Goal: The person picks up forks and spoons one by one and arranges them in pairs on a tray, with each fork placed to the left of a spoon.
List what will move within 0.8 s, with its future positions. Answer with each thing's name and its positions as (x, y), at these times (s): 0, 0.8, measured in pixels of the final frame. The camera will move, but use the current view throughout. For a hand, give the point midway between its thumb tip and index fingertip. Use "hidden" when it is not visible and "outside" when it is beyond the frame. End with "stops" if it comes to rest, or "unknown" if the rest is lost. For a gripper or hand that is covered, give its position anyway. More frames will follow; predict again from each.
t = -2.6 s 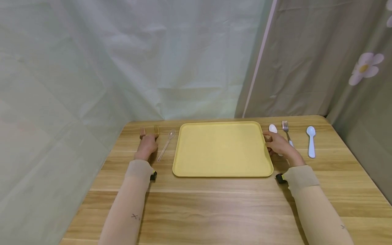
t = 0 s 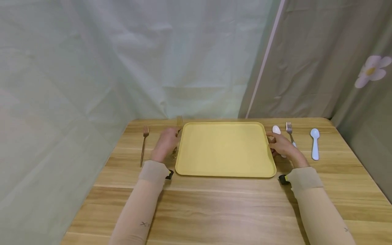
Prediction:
ornate gold fork: (178, 137) (187, 141)
left hand: (175, 132) (183, 135)

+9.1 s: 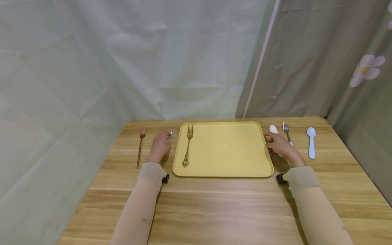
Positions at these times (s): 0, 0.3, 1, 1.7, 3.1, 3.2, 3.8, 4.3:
clear plastic spoon: (167, 142) (167, 142) (167, 142) (168, 141) (172, 139) (173, 140) (175, 139) (177, 139)
left hand: (162, 138) (163, 139) (163, 138) (163, 137) (168, 131) (168, 132) (171, 130) (173, 132)

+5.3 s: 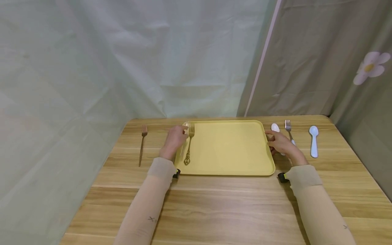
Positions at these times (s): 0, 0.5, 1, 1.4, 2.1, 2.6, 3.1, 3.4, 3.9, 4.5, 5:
clear plastic spoon: (184, 137) (189, 138) (192, 138) (194, 139) (196, 140) stops
left hand: (181, 131) (186, 131) (188, 134) (190, 133) (192, 133) (193, 134) (193, 135) (192, 139) (191, 138) (194, 134) (194, 134)

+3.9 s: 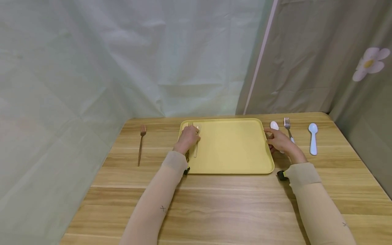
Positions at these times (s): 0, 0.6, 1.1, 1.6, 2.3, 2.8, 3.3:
left hand: (190, 137) (193, 133) (193, 133) (193, 133) (193, 133) (189, 130) (181, 126)

